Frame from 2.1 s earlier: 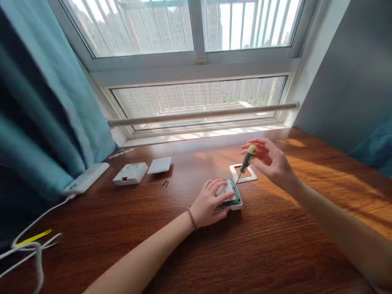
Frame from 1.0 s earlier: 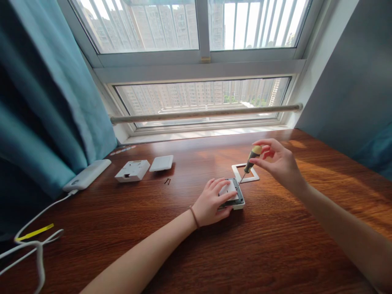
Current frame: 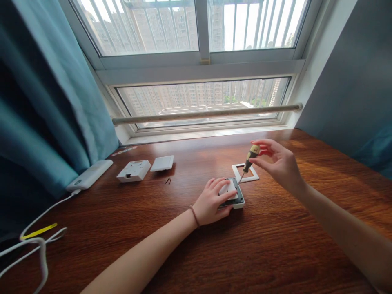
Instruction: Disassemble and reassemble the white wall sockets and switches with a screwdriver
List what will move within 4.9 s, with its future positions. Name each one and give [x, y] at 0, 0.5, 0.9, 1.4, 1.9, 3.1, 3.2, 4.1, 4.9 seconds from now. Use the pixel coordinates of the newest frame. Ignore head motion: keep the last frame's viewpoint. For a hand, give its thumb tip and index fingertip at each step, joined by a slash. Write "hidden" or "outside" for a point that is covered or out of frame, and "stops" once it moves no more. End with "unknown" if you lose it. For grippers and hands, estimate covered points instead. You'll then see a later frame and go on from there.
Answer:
yellow and dark green screwdriver: [249, 163] [250, 163] [250, 164] [251, 163] [256, 167] [250, 162] [250, 163] [250, 162] [266, 164]
right hand: [251, 159]/[254, 144] [252, 158]/[257, 145] [253, 158]/[255, 146] [252, 157]/[256, 144] [251, 158]/[259, 151] [252, 157]/[254, 144] [250, 159]/[254, 144] [251, 158]/[253, 142] [249, 168]/[252, 167]

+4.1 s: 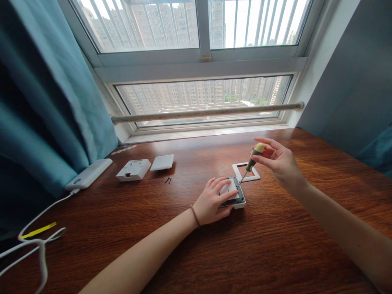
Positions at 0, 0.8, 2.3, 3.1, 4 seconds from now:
yellow and dark green screwdriver: [252, 162] [267, 163] [242, 178] [244, 181] [249, 173]
right hand: [253, 158]/[255, 141] [251, 168]/[254, 167] [237, 191]/[239, 190] [240, 188]/[244, 191] [238, 181]/[240, 181]

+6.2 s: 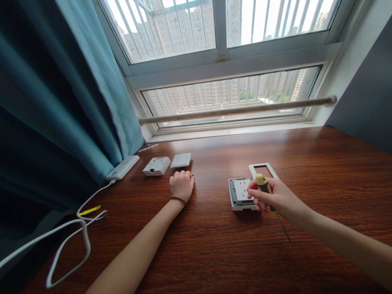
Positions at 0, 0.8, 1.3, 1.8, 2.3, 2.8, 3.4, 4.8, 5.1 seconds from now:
yellow and dark green screwdriver: [268, 193] [268, 192] [271, 189] [266, 173] [251, 158] [253, 162] [250, 169] [243, 169] [239, 165]
left hand: [192, 177]/[190, 179] [191, 176]/[188, 176] [192, 175]/[190, 176] [204, 180]/[201, 171] [245, 209]/[240, 178] stops
right hand: [248, 191]/[250, 193] [248, 190]/[251, 192] [255, 176]/[254, 186] [266, 164]/[263, 170] [247, 163]/[252, 156] [248, 167]/[253, 161] [249, 175]/[250, 157] [248, 172]/[242, 155] [234, 169]/[234, 153]

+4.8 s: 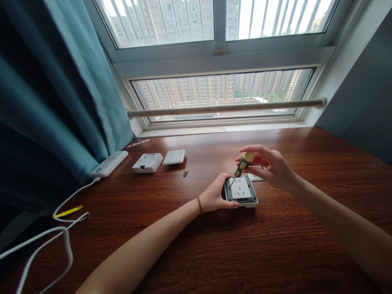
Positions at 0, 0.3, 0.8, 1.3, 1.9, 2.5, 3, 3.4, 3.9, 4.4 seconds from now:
right hand: [246, 171]/[241, 153] [232, 167]/[233, 151] [242, 168]/[238, 151] [248, 167]/[241, 151] [249, 166]/[239, 152] [244, 165]/[245, 149] [237, 169]/[242, 152] [243, 164]/[240, 146] [244, 164]/[241, 144] [246, 165]/[246, 146]

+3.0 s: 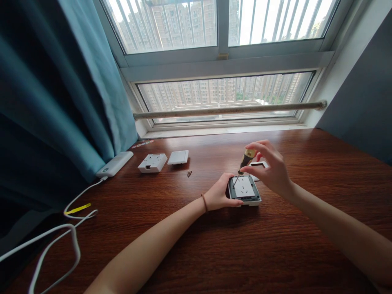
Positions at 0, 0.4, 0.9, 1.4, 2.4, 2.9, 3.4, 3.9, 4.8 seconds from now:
right hand: [241, 168]/[246, 151] [247, 163]/[243, 146] [248, 163]/[245, 144] [249, 163]/[250, 145] [247, 159]/[252, 145] [248, 161]/[253, 143] [249, 158]/[253, 146] [247, 161]/[252, 146] [251, 157]/[251, 144]

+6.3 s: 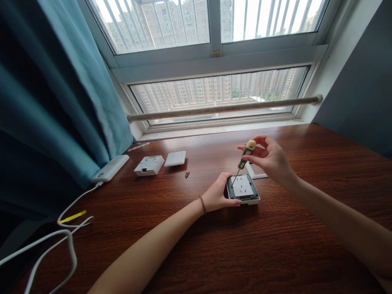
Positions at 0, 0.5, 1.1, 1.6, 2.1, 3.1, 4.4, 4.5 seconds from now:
small dark screw: [232, 186] [232, 186] [232, 186] [232, 186] [232, 186] [232, 188] [203, 171] [196, 172]
left hand: [242, 205]/[237, 176] [241, 205]/[237, 176] [242, 205]/[236, 176] [237, 198]/[233, 183] [234, 193]/[232, 188] [236, 191]/[232, 189] [203, 167]/[202, 169] [196, 169]/[195, 170]
right hand: [245, 157]/[252, 141] [245, 157]/[245, 139] [244, 159]/[246, 140] [253, 148]/[252, 130] [253, 146]/[253, 137] [247, 150]/[249, 143] stops

